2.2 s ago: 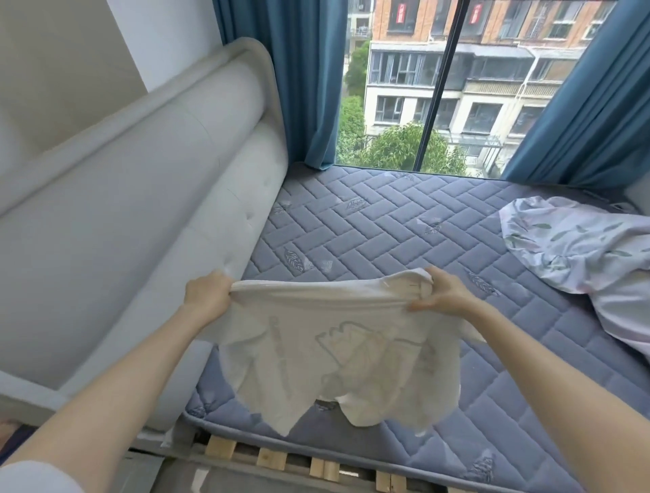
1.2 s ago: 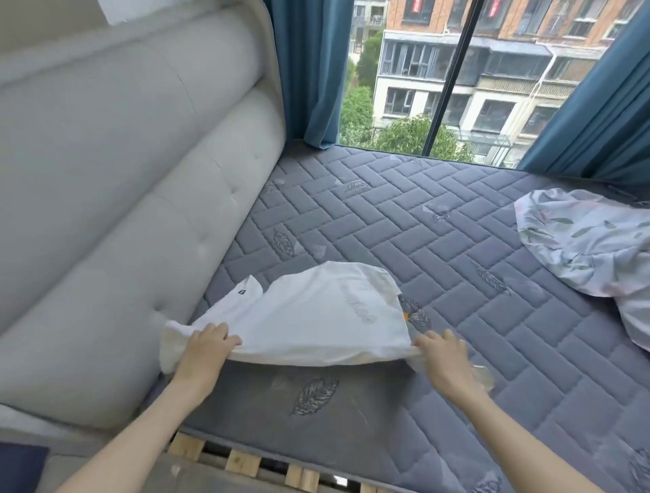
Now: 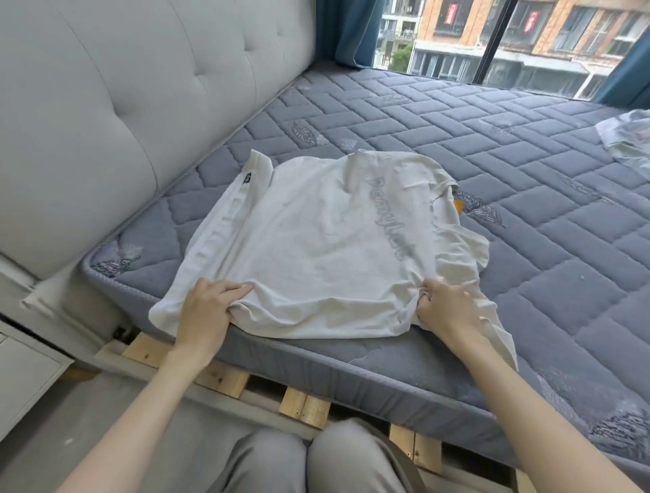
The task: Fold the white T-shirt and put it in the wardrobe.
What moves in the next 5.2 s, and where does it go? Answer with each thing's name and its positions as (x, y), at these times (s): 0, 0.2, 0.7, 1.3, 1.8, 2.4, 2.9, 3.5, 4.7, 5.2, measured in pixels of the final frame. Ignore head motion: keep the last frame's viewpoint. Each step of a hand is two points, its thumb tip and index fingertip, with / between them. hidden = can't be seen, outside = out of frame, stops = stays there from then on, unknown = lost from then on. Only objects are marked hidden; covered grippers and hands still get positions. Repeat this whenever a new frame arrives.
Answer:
white T-shirt: (320, 249) (320, 254) (343, 287) (338, 271) (331, 265) (334, 259) (332, 257) (335, 253) (337, 247) (334, 244)
left hand: (222, 306)/(246, 285) (198, 330)/(231, 312) (277, 361)/(292, 319) (404, 317)/(399, 291) (390, 257)/(387, 238) (380, 222)/(375, 203) (375, 212)/(369, 195) (358, 203)/(352, 190) (391, 198)/(395, 179) (386, 194)/(384, 181)
right hand: (432, 295)/(424, 299) (461, 325)/(454, 336) (510, 334)/(505, 328) (531, 294)/(522, 301) (501, 269)/(501, 254) (462, 194)/(472, 203) (425, 178)/(442, 170) (422, 233)/(424, 234) (407, 200)/(400, 186) (437, 165)/(442, 161)

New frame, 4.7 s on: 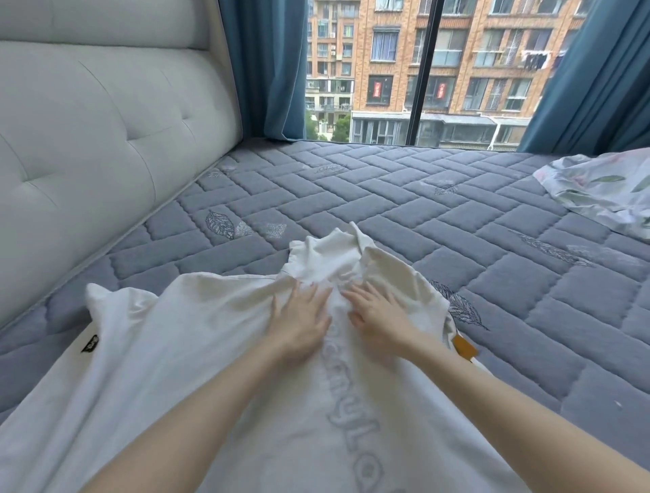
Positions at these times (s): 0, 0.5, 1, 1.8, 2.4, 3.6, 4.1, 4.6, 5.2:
white T-shirt: (259, 401) (257, 391) (265, 390) (263, 378) (269, 381) (217, 474) outside outside outside
left hand: (329, 310)/(331, 281) (321, 306)/(319, 281) (305, 269)/(305, 261) (299, 232)/(288, 231) (322, 261)/(318, 245) outside/(317, 471) outside outside outside
right hand: (350, 308)/(340, 287) (382, 253)/(387, 246) (370, 240)/(370, 244) (360, 226)/(360, 225) (345, 259)/(339, 246) outside/(519, 482) outside outside outside

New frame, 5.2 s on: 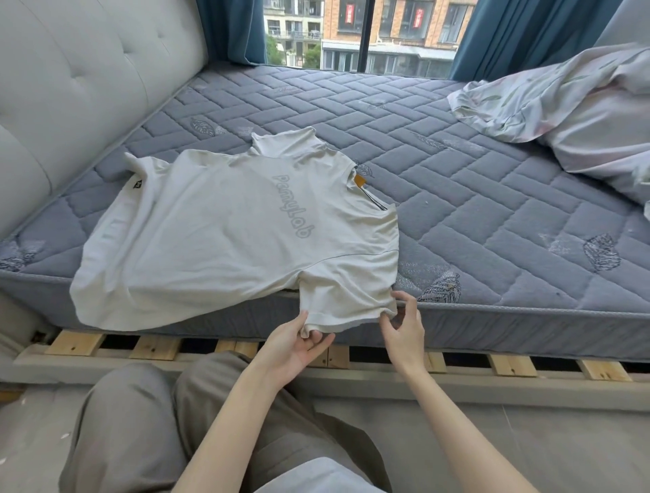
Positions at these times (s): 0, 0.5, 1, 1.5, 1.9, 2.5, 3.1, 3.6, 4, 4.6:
left hand: (311, 312)/(326, 314) (319, 330)/(311, 317) (298, 311)/(293, 310) (271, 229)/(260, 216) (317, 271)/(308, 233) (299, 264)/(286, 278) (291, 278)/(283, 287) (294, 279)/(282, 296) (274, 230)/(274, 223) (263, 167)/(255, 158)
right hand: (380, 314)/(388, 298) (408, 313)/(409, 312) (414, 306)/(404, 302) (350, 210)/(349, 190) (363, 253)/(377, 234) (393, 241)/(394, 249) (413, 247)/(417, 255) (414, 263)/(417, 277) (373, 232)/(371, 223) (320, 152)/(320, 146)

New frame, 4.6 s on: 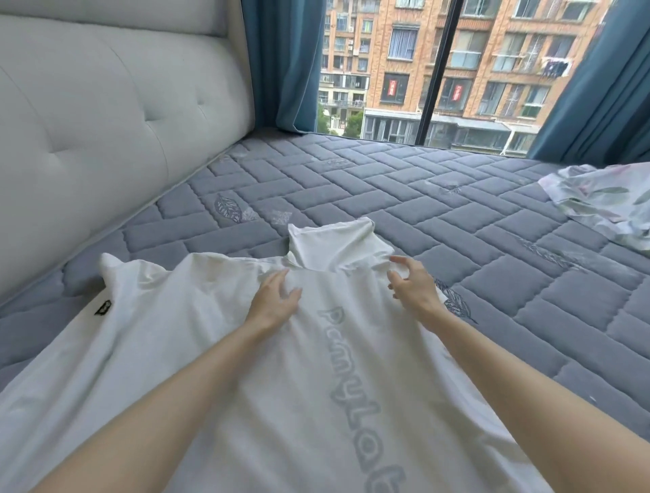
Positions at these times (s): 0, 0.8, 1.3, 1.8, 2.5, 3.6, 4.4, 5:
white T-shirt: (259, 386) (266, 359) (260, 369) (264, 377) (265, 368) (267, 369) (243, 395) (264, 416)
left hand: (298, 288)/(287, 268) (299, 234)/(293, 232) (293, 256)/(293, 252) (306, 283)/(301, 300) (292, 257)/(288, 264) (291, 270)/(284, 280) (237, 312)/(249, 295) (58, 381)/(2, 394)
right hand: (389, 271)/(387, 259) (357, 227)/(363, 229) (395, 257)/(383, 242) (404, 282)/(405, 290) (392, 244)/(397, 252) (411, 257)/(417, 265) (309, 326)/(304, 300) (200, 380)/(216, 344)

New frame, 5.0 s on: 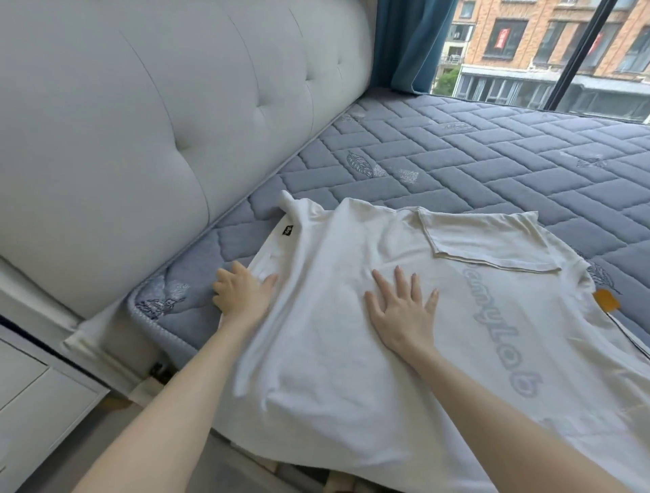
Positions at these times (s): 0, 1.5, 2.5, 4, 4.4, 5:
white T-shirt: (411, 330) (399, 314) (404, 311) (406, 339) (412, 346) (407, 332)
left hand: (272, 275)/(238, 277) (262, 214)/(255, 220) (261, 203)/(253, 214) (213, 336)/(199, 355) (176, 373)/(173, 384) (216, 295)/(219, 311)
right hand: (370, 292)/(376, 270) (350, 265)/(355, 243) (346, 257)/(351, 236) (366, 371)/(357, 333) (366, 388)/(357, 351) (379, 372)/(365, 353)

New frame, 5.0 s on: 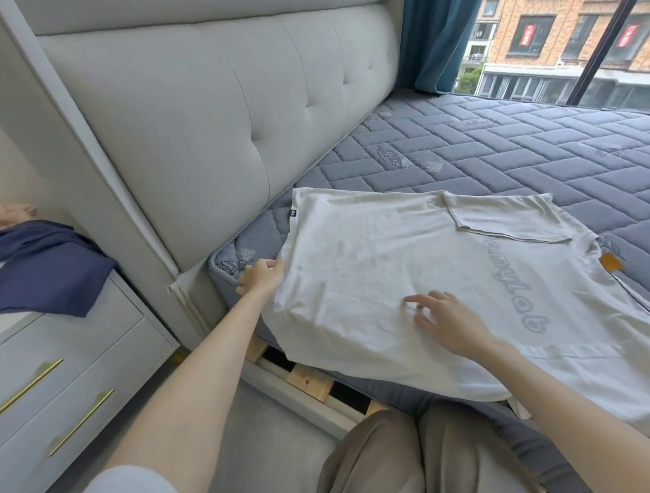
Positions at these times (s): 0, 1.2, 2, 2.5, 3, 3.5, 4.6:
white T-shirt: (437, 285) (444, 288) (446, 288) (434, 287) (431, 285) (421, 276) (355, 288)
left hand: (281, 255)/(280, 271) (482, 325)/(481, 304) outside (595, 349)/(598, 334) (624, 338)/(608, 342) (556, 329)/(563, 319) (295, 365)/(292, 334)
right hand: (415, 311)/(402, 298) (603, 370)/(590, 343) outside (601, 254)/(614, 250) (557, 234)/(574, 242) (532, 198)/(539, 196) (306, 220)/(307, 200)

